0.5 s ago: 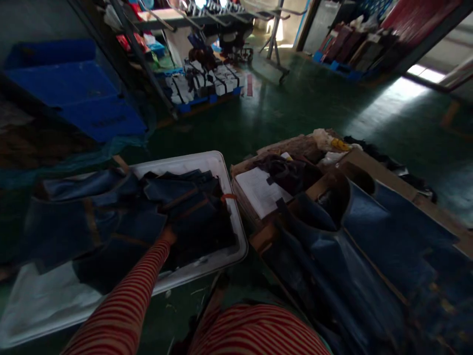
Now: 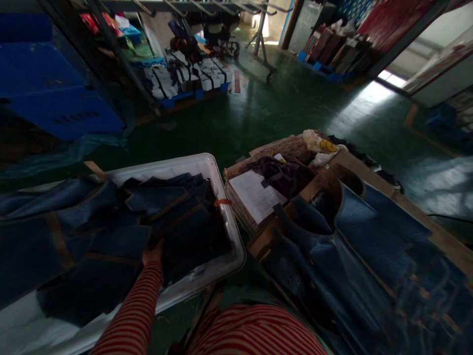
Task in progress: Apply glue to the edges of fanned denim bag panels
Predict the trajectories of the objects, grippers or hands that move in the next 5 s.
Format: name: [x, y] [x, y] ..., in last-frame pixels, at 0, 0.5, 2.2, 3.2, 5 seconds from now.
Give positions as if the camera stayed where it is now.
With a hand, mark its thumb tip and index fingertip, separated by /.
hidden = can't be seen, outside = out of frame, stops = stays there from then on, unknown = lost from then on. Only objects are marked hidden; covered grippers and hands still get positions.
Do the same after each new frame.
blue denim bag panel with tan stripe: [174, 209] hidden [429, 187] [384, 227] [360, 230]

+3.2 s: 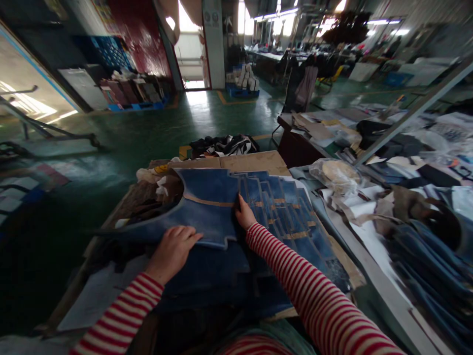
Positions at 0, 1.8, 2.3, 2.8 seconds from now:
blue denim bag panel with tan stripe: [205, 205] [205, 218] stops

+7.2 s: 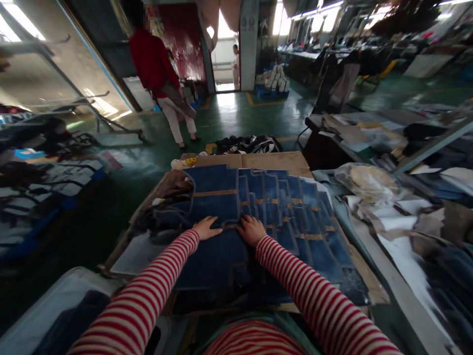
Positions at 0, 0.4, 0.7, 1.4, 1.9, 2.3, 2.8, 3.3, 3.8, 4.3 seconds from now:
right hand: [237, 227]/[239, 219] [237, 226]/[239, 220] [237, 225]/[240, 223] [237, 225]/[240, 223] [245, 234]/[245, 222] [349, 236]/[359, 226] [324, 244]/[326, 230] [301, 238]/[302, 224] [287, 241]/[287, 226] [269, 241]/[269, 225]

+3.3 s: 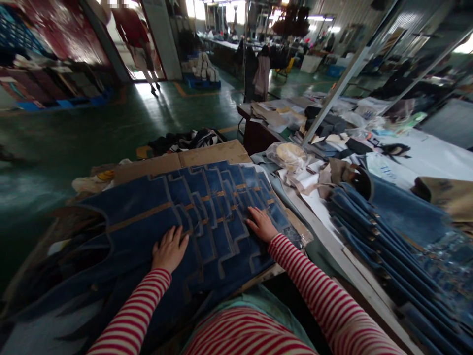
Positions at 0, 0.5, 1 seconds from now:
right hand: [248, 221]/[248, 208] [237, 229]/[235, 215] [219, 237]/[218, 221]

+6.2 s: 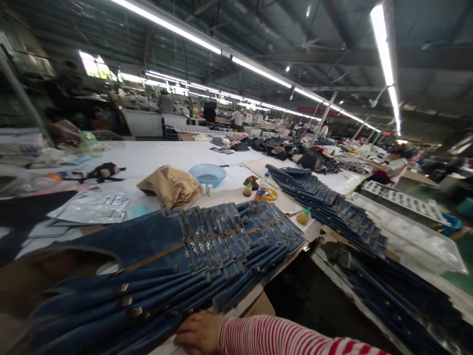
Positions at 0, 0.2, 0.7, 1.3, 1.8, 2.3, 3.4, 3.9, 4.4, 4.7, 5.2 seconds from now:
fanned stack of glued denim panels: [159, 261] [159, 261] [159, 261] [159, 261] [159, 261] [196, 241] hidden [188, 247] [181, 259] [175, 267] [175, 267]
right hand: outside/[175, 343] outside/[174, 343] outside/[174, 344] [193, 352]/[177, 345] outside [133, 337]/[128, 308] unknown

